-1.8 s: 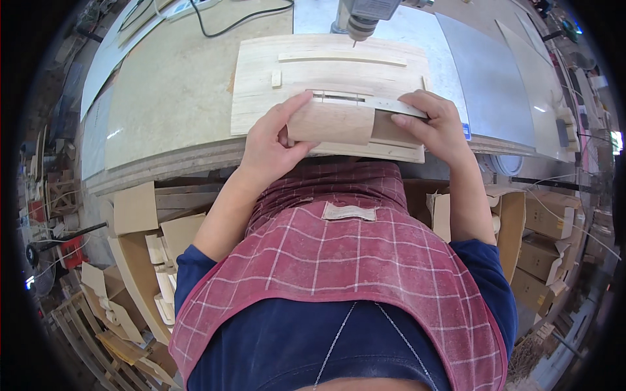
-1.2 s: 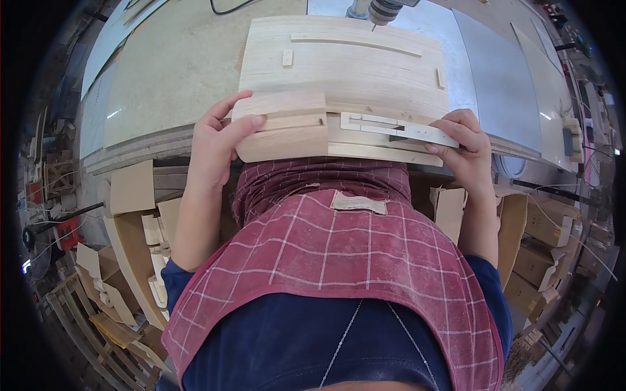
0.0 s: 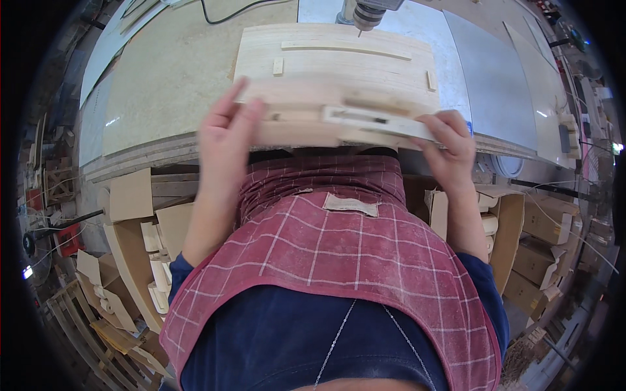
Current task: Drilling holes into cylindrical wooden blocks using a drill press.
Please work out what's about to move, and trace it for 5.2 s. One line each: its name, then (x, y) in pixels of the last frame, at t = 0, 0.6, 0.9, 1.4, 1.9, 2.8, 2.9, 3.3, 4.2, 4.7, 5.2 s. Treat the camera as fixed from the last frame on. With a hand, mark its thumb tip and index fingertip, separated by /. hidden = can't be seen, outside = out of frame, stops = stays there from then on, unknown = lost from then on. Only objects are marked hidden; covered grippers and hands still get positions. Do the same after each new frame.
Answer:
grooved cylindrical wooden block: (291, 115) (168, 105) (175, 114) (274, 122) (297, 125) (350, 135) (352, 130) (363, 81) (342, 53) stops
wooden jig with slotted guide: (383, 124) (365, 129) (370, 123) (383, 130) (394, 135) (396, 147) (400, 145) (408, 90) (389, 62) stops
left hand: (258, 100)/(246, 79) (187, 115)/(173, 87) (169, 113)/(154, 95) (250, 103)/(233, 83) (265, 104)/(252, 82) (343, 145)/(309, 96) (344, 143)/(308, 90) (348, 104)/(321, 56) (339, 76)/(304, 35) stops
right hand: (415, 140)/(419, 121) (413, 145)/(415, 126) (418, 144)/(423, 124) (416, 145)/(423, 124) (426, 148)/(432, 128) (410, 147)/(412, 129) (409, 144)/(412, 126) (415, 94)/(419, 77) (391, 61)/(396, 46) (409, 41)/(417, 24) unknown

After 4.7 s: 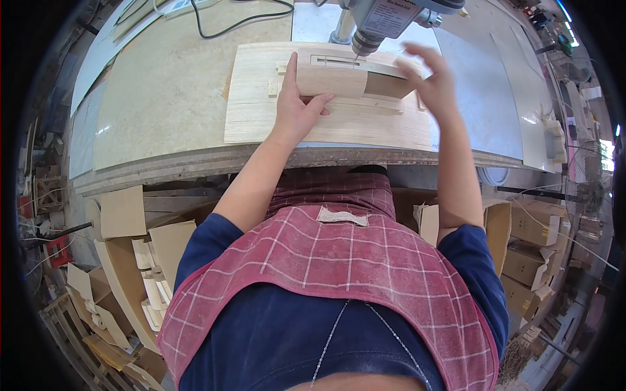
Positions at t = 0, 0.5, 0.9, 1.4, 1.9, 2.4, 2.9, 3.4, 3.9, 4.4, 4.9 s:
grooved cylindrical wooden block: (332, 75) (333, 74) (330, 74) (326, 74) (321, 73) (318, 75) (314, 75) (352, 78) stops
wooden jig with slotted guide: (381, 84) (384, 85) (381, 85) (377, 84) (372, 83) (359, 83) (357, 83) (403, 90) (402, 89) (398, 89) (394, 87)
drill press feed lever: hidden (444, 11) (456, 15) (450, 36) (427, 46) (417, 50) (440, 36) (463, 11) (452, 32) (437, 48) (427, 51)
right hand: (401, 62)/(409, 45) outside outside/(489, 0) (459, 44)/(456, 39) (418, 76)/(422, 73) (400, 75)/(405, 77) (430, 55)/(437, 67) outside (463, 34)/(463, 50) (429, 73)/(431, 73) (407, 77)/(414, 74)

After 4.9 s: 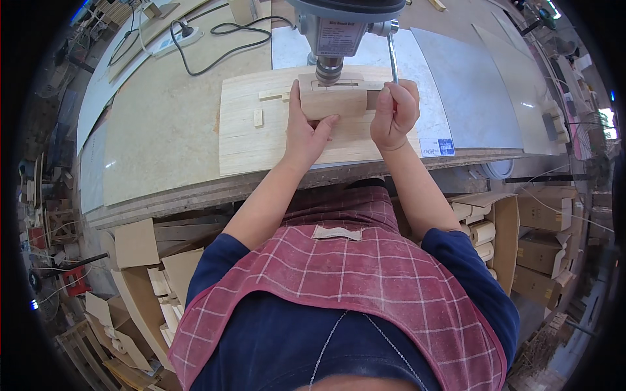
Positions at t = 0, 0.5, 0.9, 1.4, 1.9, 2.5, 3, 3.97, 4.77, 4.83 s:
grooved cylindrical wooden block: (333, 99) (330, 98) (334, 96) (332, 99) (270, 149) (274, 178) (317, 166) (313, 98) stops
wooden jig with slotted guide: (373, 100) (380, 100) (384, 99) (378, 102) (390, 150) (361, 173) (372, 164) (361, 98) stops
drill press feed lever: (393, 59) (406, 26) (405, 3) hidden hidden hidden hidden hidden hidden hidden
left hand: (335, 119)/(295, 83) (331, 119)/(292, 83) (320, 122)/(290, 78) (321, 122)/(298, 77) (259, 169)/(234, 124) (252, 171)/(242, 149) (268, 149)/(284, 136) (305, 118)/(275, 89) stops
right hand: (379, 89)/(384, 85) (419, 8)/(424, 12) outside (382, 101)/(386, 83) (421, 140)/(423, 129) (390, 173)/(392, 152) (379, 166)/(380, 146) (365, 95)/(368, 78) outside outside

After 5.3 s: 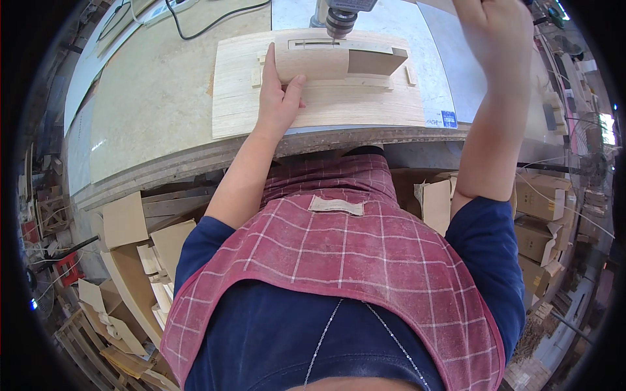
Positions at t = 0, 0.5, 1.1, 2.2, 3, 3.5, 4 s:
grooved cylindrical wooden block: (311, 60) (310, 61) (309, 61) (337, 59) stops
wooden jig with slotted guide: (367, 64) (367, 64) (364, 63) (389, 65) (380, 64) (392, 67) (390, 65)
drill press feed lever: (430, 2) (420, 18) (410, 29) (431, 3) (408, 24) hidden hidden
left hand: (303, 79)/(273, 48) (303, 79)/(273, 48) (301, 79)/(266, 47) (333, 79)/(295, 40) (334, 79)/(296, 39) (335, 80)/(300, 40) (325, 83)/(295, 37)
right hand: outside (414, 37)/(415, 26) (393, 44)/(395, 46) outside/(462, 10) (391, 49)/(395, 45) (447, 16)/(453, 4) unknown

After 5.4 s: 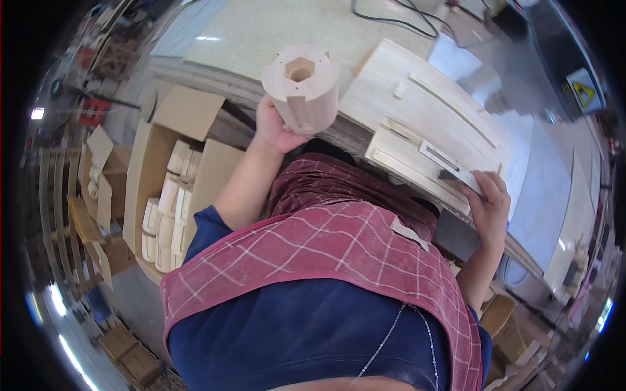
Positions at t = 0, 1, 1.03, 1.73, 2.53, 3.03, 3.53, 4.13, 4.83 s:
grooved cylindrical wooden block: (303, 90) (148, 178) (149, 181) hidden hidden hidden hidden hidden hidden
wooden jig with slotted guide: (430, 166) (444, 157) (443, 157) (443, 153) (458, 172) (455, 170) (460, 171) stops
left hand: (285, 84)/(311, 81) (143, 183)/(136, 185) (144, 186)/(136, 189) (165, 178)/(157, 180) (174, 162)/(163, 163) (188, 111)/(175, 107) (241, 70)/(230, 59) (305, 88)/(301, 73) (400, 178)/(414, 168)
right hand: (465, 190)/(474, 176) (470, 173)/(476, 159) (471, 172)/(477, 159) (476, 181)/(483, 166) (487, 194)/(495, 184) (498, 197)/(509, 190) (461, 308)/(465, 311) (415, 344)/(409, 361) (480, 292)/(480, 288)

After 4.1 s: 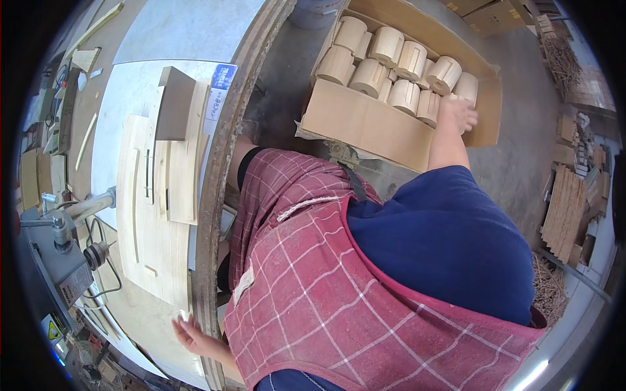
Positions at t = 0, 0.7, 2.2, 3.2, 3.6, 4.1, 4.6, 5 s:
wooden jig with slotted guide: (178, 142) (178, 142) (183, 171) (183, 166) (183, 163) (165, 141) (154, 148) (151, 158)
grooved cylindrical wooden block: hidden (335, 40) (177, 274) (170, 228) (168, 237) (145, 225) (136, 236) (136, 239)
left hand: (179, 322)/(171, 321) (201, 261)/(186, 240) (156, 286)/(170, 275) (132, 266)/(146, 247) (159, 270)/(157, 258) (162, 235)/(132, 249) (154, 240)/(126, 256) (154, 241)/(126, 260)
right hand: (449, 99)/(473, 105) (343, 51)/(344, 39) (174, 166)/(157, 162) (174, 177)/(154, 174) (180, 175)/(154, 165) (161, 160)/(144, 139) (148, 169)/(132, 146) (144, 179)/(119, 154)

